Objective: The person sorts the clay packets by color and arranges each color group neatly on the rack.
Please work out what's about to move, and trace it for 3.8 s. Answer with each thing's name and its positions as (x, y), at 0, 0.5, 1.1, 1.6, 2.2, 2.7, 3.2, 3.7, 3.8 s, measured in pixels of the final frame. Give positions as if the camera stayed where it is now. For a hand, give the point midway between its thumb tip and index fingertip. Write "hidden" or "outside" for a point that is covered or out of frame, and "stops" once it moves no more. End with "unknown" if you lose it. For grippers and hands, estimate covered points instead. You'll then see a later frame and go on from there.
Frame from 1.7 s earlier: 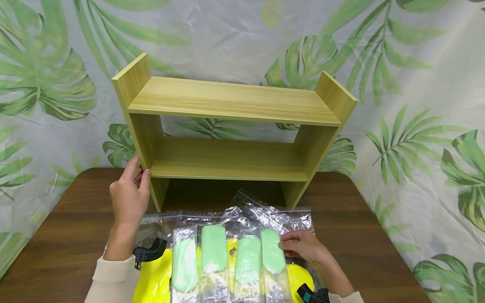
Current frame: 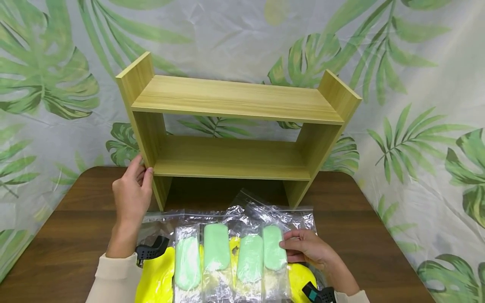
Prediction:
green clay packet: (275, 258) (278, 253) (286, 237) (293, 217) (304, 203) (319, 161) (310, 106) (297, 95) (296, 95)
left hand: (153, 160) (153, 161) (153, 161) (155, 163) (156, 166) (157, 168) stops
right hand: (283, 241) (284, 237) (294, 221) (301, 201) (313, 185) (328, 145) (318, 94) (306, 82) (304, 83)

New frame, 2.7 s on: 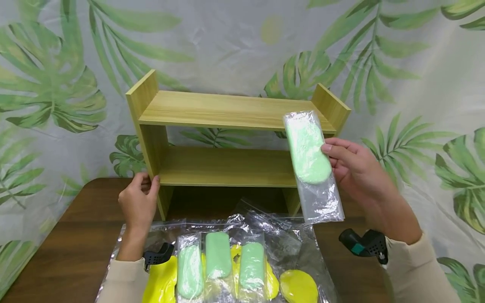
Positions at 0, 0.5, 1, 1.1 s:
green clay packet: (312, 164) (302, 115) (291, 106) (290, 106)
right hand: (321, 151) (311, 105) (299, 94) (298, 95)

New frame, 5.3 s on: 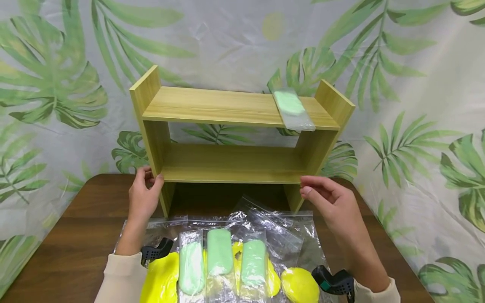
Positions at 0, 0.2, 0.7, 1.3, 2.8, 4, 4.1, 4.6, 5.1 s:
green clay packet: (253, 268) (253, 268) (253, 268) (253, 268) (254, 267) (256, 261) stops
right hand: (306, 184) (297, 198) (286, 213) (274, 225) (266, 248) (261, 239) stops

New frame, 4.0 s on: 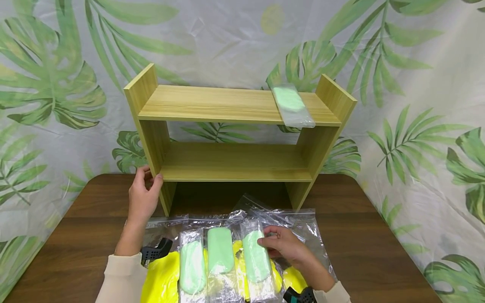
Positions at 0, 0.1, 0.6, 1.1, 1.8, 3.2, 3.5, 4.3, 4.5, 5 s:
green clay packet: (257, 260) (257, 260) (259, 259) (258, 260) (259, 256) (268, 232) (273, 221) (282, 177) (284, 155) (276, 106)
right hand: (262, 238) (263, 238) (263, 237) (262, 241) (263, 236) (278, 209) (284, 198) (297, 149) (298, 127) (289, 85)

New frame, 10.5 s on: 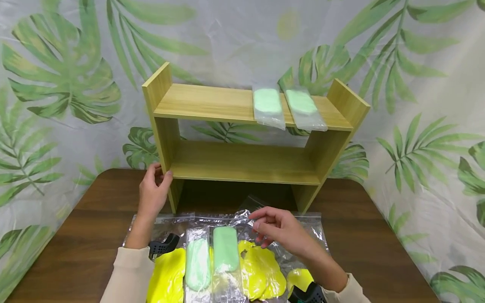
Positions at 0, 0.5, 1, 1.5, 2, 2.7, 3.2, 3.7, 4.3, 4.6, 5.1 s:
right hand: (255, 222) (249, 225) (245, 234) (242, 239) (237, 242) (234, 243) (231, 246) (231, 252) (234, 249) (231, 245) (238, 237)

